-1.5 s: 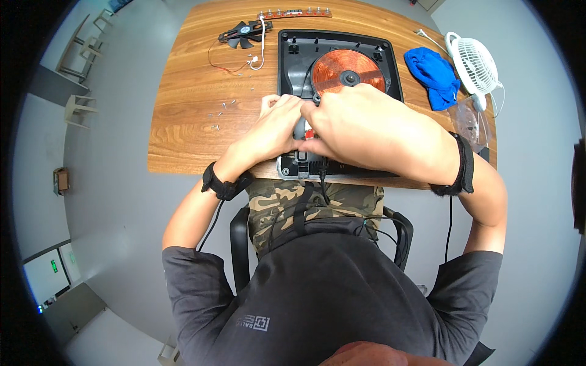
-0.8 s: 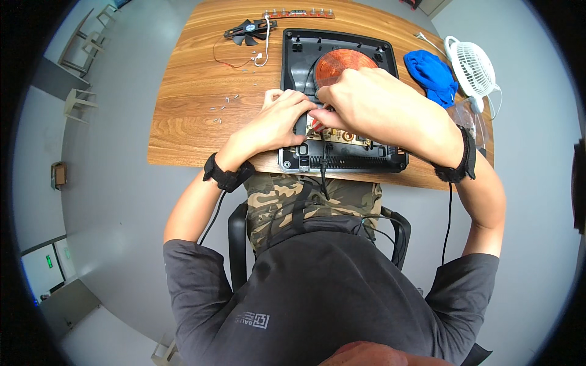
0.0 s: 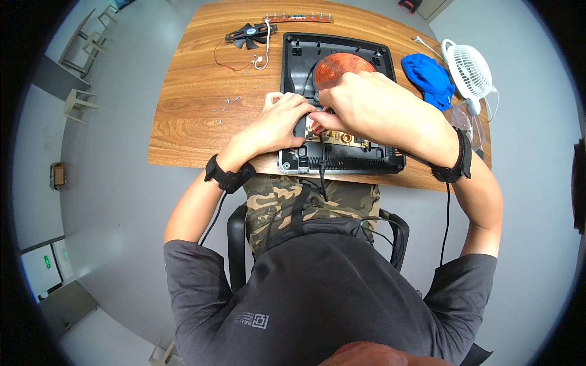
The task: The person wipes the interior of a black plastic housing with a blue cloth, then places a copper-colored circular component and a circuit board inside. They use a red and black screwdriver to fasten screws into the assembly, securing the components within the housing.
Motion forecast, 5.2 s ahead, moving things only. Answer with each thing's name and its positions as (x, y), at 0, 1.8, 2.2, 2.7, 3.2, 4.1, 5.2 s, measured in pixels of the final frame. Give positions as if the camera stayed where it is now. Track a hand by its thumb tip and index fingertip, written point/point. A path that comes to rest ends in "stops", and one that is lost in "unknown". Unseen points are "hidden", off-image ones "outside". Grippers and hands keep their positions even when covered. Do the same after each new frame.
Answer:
red and black screwdriver: (317, 126) (313, 128) (319, 129) (372, 78) (361, 72) (352, 69) (352, 73)
left hand: (301, 138)/(314, 110) (299, 139)/(313, 112) (302, 140)/(310, 112) (301, 143)/(304, 107) (301, 147)/(306, 112) stops
right hand: (316, 119)/(341, 109) (315, 127)/(321, 104) (330, 132)/(326, 107) (389, 89)/(389, 62) (378, 82)/(375, 56) (368, 82)/(362, 55) (371, 87)/(362, 58)

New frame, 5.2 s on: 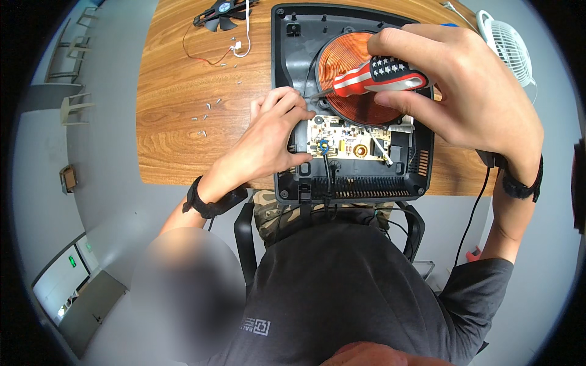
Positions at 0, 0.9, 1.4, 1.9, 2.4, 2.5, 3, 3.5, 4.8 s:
red and black screwdriver: (368, 79) (371, 108) (327, 133) (319, 134) (352, 138) (352, 134) (365, 117) (378, 107) (377, 103)
small metal screw: hidden hidden hidden hidden hidden hidden (276, 89) (303, 88) (317, 103)
left hand: (303, 157)/(312, 117) (299, 147)/(311, 105) (202, 114)/(204, 103) (232, 84)/(234, 73) (241, 74)/(245, 68) (239, 72)/(245, 67) (267, 78)/(277, 74) (295, 86)/(304, 70) (313, 108)/(337, 68)
right hand: (396, 101)/(384, 55) (396, 131)/(394, 82) (347, 146)/(370, 107) (335, 151)/(360, 110) (366, 151)/(391, 114) (371, 148)/(395, 112) (380, 137)/(402, 94) (393, 127)/(402, 83) (389, 121)/(408, 87)

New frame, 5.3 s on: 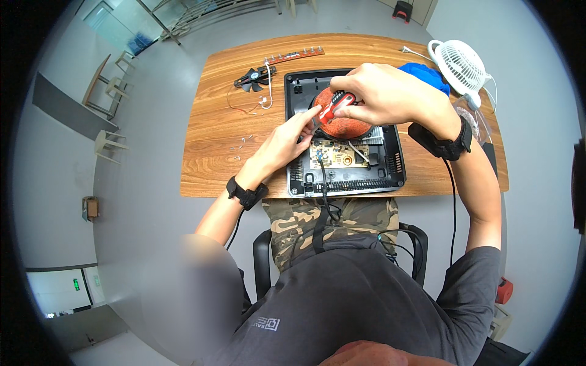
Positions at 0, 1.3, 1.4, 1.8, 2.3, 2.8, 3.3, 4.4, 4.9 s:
red and black screwdriver: (333, 108) (332, 108) (332, 108) (333, 110) (333, 110) (333, 111) (330, 112) (321, 116) (317, 117)
left hand: (310, 138)/(320, 107) (306, 139)/(314, 108) (306, 138)/(314, 107) (307, 139)/(317, 107) (309, 139)/(319, 106) (310, 139)/(321, 107) (311, 142)/(318, 111) (308, 159)/(309, 144) (304, 157)/(308, 145)
right hand: (340, 113)/(349, 95) (346, 112)/(343, 92) (346, 112)/(343, 92) (345, 114)/(347, 95) (345, 114)/(349, 97) (344, 114)/(350, 98) (334, 118)/(350, 100) (324, 118)/(332, 103) (322, 116)/(329, 104)

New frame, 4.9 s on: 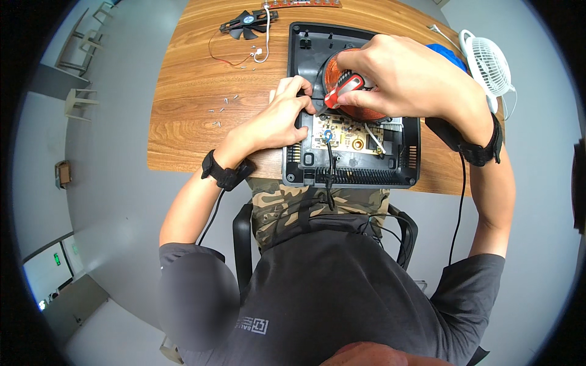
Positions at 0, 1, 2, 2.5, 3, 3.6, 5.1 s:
red and black screwdriver: (341, 91) (330, 92) (330, 99) (326, 106) (323, 107) (325, 106) (318, 110)
right hand: (349, 93)/(358, 78) (338, 92)/(336, 62) (326, 84)/(347, 74) (321, 100)/(323, 75) (316, 93)/(328, 70) (310, 85)/(339, 84) (309, 92)/(332, 81)

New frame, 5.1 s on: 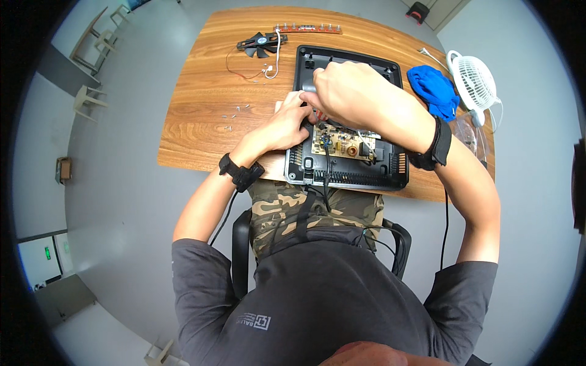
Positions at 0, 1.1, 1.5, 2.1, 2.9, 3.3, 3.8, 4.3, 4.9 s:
red and black screwdriver: (320, 115) (321, 108) (319, 112) (318, 117) (431, 69) (438, 108) (437, 119) (426, 125) (425, 127)
right hand: (312, 99)/(332, 92) (323, 106)/(323, 89) (311, 100)/(333, 87) (316, 107)/(337, 98) (457, 75)/(442, 81) (444, 115)/(448, 110) (439, 128)/(447, 119) (425, 139)/(435, 136) (423, 140)/(435, 142)

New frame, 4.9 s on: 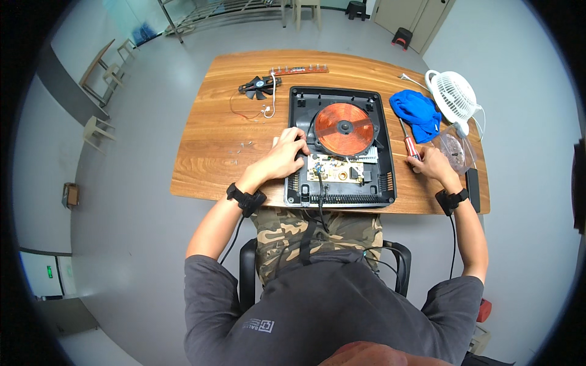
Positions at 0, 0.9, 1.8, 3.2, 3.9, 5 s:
round copper coil: (344, 128) (354, 129) (352, 128) (353, 129) (368, 147) (364, 158)
left hand: (299, 162)/(304, 155) (309, 132)/(306, 122) (320, 119)/(312, 109) (324, 122)/(310, 125) (327, 144)/(315, 151) (318, 170)/(300, 159)
right hand: (410, 159)/(422, 159) (369, 129)/(370, 126) (368, 131)/(371, 127) (367, 130)/(370, 128) (379, 143)/(379, 139) (377, 162)/(374, 150)

